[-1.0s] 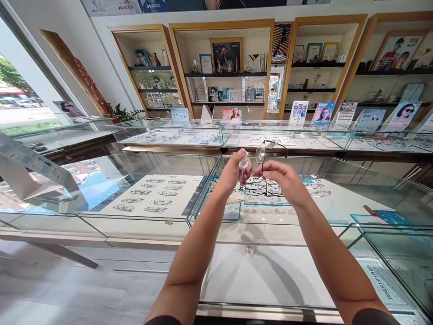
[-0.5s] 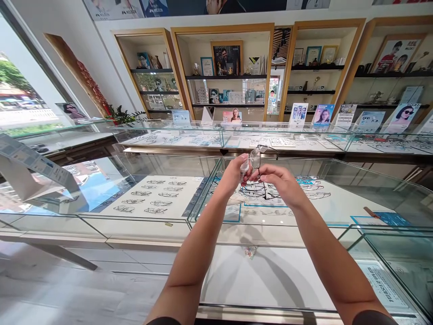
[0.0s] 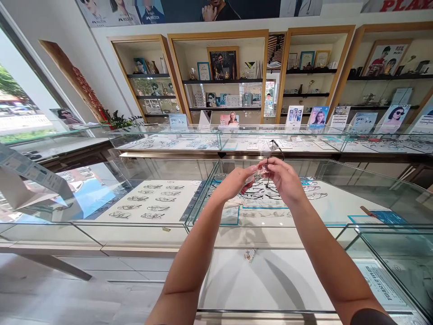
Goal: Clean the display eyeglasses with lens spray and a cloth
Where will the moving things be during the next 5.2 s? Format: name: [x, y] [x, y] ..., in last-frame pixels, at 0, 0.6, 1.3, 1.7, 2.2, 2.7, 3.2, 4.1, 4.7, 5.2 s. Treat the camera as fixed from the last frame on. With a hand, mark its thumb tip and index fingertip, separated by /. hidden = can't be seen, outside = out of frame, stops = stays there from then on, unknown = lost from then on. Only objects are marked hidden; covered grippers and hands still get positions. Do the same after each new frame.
small white spray bottle: [249, 179] [248, 170] [167, 187] [166, 193] [170, 194] stops
black thin-framed eyeglasses: [269, 162] [270, 162] [265, 160] [266, 160] [267, 160] [268, 160] [271, 159] [278, 158] [284, 156] [278, 159]
beige cleaning cloth: hidden [221, 207] [221, 207] [221, 207] [221, 207] [234, 204] [245, 174] [261, 168] [266, 175] [264, 167]
left hand: [256, 166]/[248, 187] [249, 156]/[248, 179] [176, 190]/[174, 190] [175, 194]/[169, 194] [209, 195]/[209, 190] [230, 207]/[232, 206] [235, 158]/[232, 162] [254, 157]/[252, 157] [256, 161]/[251, 172] [252, 164]/[248, 150]
right hand: [267, 165]/[261, 165] [268, 164]/[262, 164] [266, 163]/[260, 163] [267, 163]/[261, 162] [267, 162]/[261, 162] [269, 162]/[262, 162] [271, 161]/[265, 160] [278, 159]/[272, 158] [285, 157]/[280, 155] [278, 163]/[273, 162]

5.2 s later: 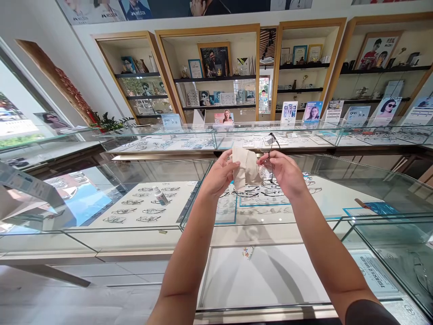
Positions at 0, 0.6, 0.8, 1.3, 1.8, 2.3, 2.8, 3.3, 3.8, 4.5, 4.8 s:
black thin-framed eyeglasses: [269, 157] [264, 162] [262, 162] [257, 165] [255, 166] [252, 169] stops
left hand: [243, 162]/[240, 149] [237, 164]/[241, 152] [237, 169]/[240, 148] [254, 165]/[253, 151] [255, 165]/[250, 162] [249, 163]/[248, 166] [246, 159]/[243, 169] [246, 157]/[241, 166] [253, 168]/[248, 163] [251, 162]/[245, 165] [252, 164]/[246, 164]
right hand: [269, 160]/[264, 160] [264, 164]/[261, 169] [263, 165]/[261, 171] [255, 171]/[256, 179] [256, 174]/[254, 180] [257, 173]/[253, 182] [255, 174]/[253, 186] [252, 175]/[250, 187] [256, 171]/[255, 181] [253, 173]/[251, 184] [254, 172]/[250, 182]

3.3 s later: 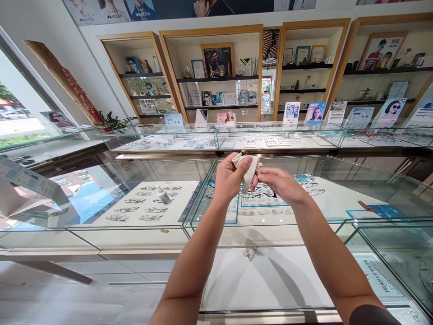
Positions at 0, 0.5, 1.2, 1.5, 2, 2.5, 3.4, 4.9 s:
black thin-framed eyeglasses: [255, 172] [258, 169] [258, 170] [258, 171] [257, 172] [273, 156] stops
beige cleaning cloth: [248, 170] [250, 168] [250, 168] [251, 168] [249, 170] [250, 167] [265, 178] [265, 176]
left hand: [251, 157]/[246, 166] [258, 169]/[253, 164] [256, 162]/[250, 166] [257, 164]/[250, 165] [251, 157]/[246, 167] [244, 153]/[248, 158] [270, 165]/[266, 175] [267, 167]/[271, 163]
right hand: [257, 175]/[254, 187] [260, 172]/[259, 182] [258, 174]/[255, 184] [259, 172]/[255, 183] [257, 176]/[255, 186] [273, 158]/[269, 167] [269, 157]/[265, 163] [269, 156]/[262, 161]

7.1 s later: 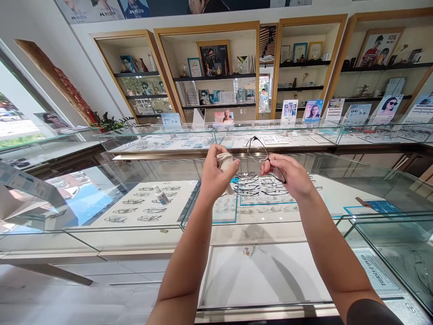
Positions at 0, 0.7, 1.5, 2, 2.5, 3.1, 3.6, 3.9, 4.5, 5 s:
black thin-framed eyeglasses: [265, 160] [260, 168] [245, 146] stops
beige cleaning cloth: [226, 166] [233, 168] [213, 162] [217, 164] stops
left hand: [239, 161]/[229, 158] [258, 177]/[250, 150] [241, 156]/[215, 140] [243, 156]/[220, 142] stops
right hand: [269, 161]/[267, 171] [265, 167]/[265, 182] [261, 163]/[275, 143] stops

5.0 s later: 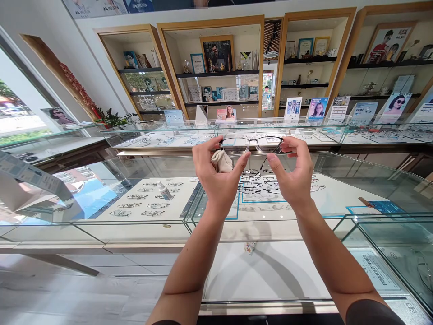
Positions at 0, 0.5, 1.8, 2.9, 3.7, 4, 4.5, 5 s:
black thin-framed eyeglasses: [252, 144] [251, 144] [255, 144] [256, 147] [260, 149] [261, 149] [262, 149] [258, 153]
beige cleaning cloth: [222, 162] [222, 162] [224, 160] [225, 162] [227, 161] [229, 161] [231, 160] [235, 161]
left hand: [250, 153]/[224, 139] [250, 153]/[225, 139] [250, 153]/[225, 136] [251, 156]/[224, 139] [254, 157]/[229, 138] [256, 158]/[232, 138] [258, 158]/[237, 138] [260, 164]/[245, 139]
right hand: [269, 156]/[280, 141] [268, 156]/[280, 141] [271, 156]/[286, 139] [292, 150]/[289, 138] [298, 148]/[293, 144] [297, 148]/[293, 147] [297, 149]/[291, 147] [277, 157]/[272, 154]

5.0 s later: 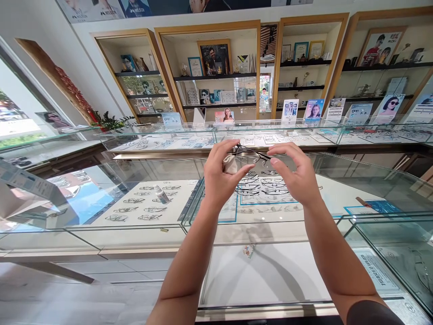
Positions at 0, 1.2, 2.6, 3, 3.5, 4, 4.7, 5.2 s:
black thin-framed eyeglasses: [254, 156] [257, 161] [259, 142] [253, 147] [256, 162] [256, 158] [254, 150] [237, 145]
beige cleaning cloth: [230, 164] [232, 166] [213, 199] [213, 199] [213, 199] [213, 199] [213, 199] hidden
left hand: [256, 167]/[241, 142] [258, 171]/[243, 143] [258, 158]/[257, 164] [262, 158]/[259, 162] [263, 176]/[254, 150] [245, 169]/[233, 151] [239, 157]/[224, 142] [241, 147]/[241, 153]
right hand: [272, 159]/[267, 157] [264, 163]/[261, 168] [267, 151]/[263, 154] [263, 154]/[260, 158] [270, 162]/[272, 171] [271, 168]/[270, 150] [264, 162]/[268, 144] [244, 165]/[245, 154]

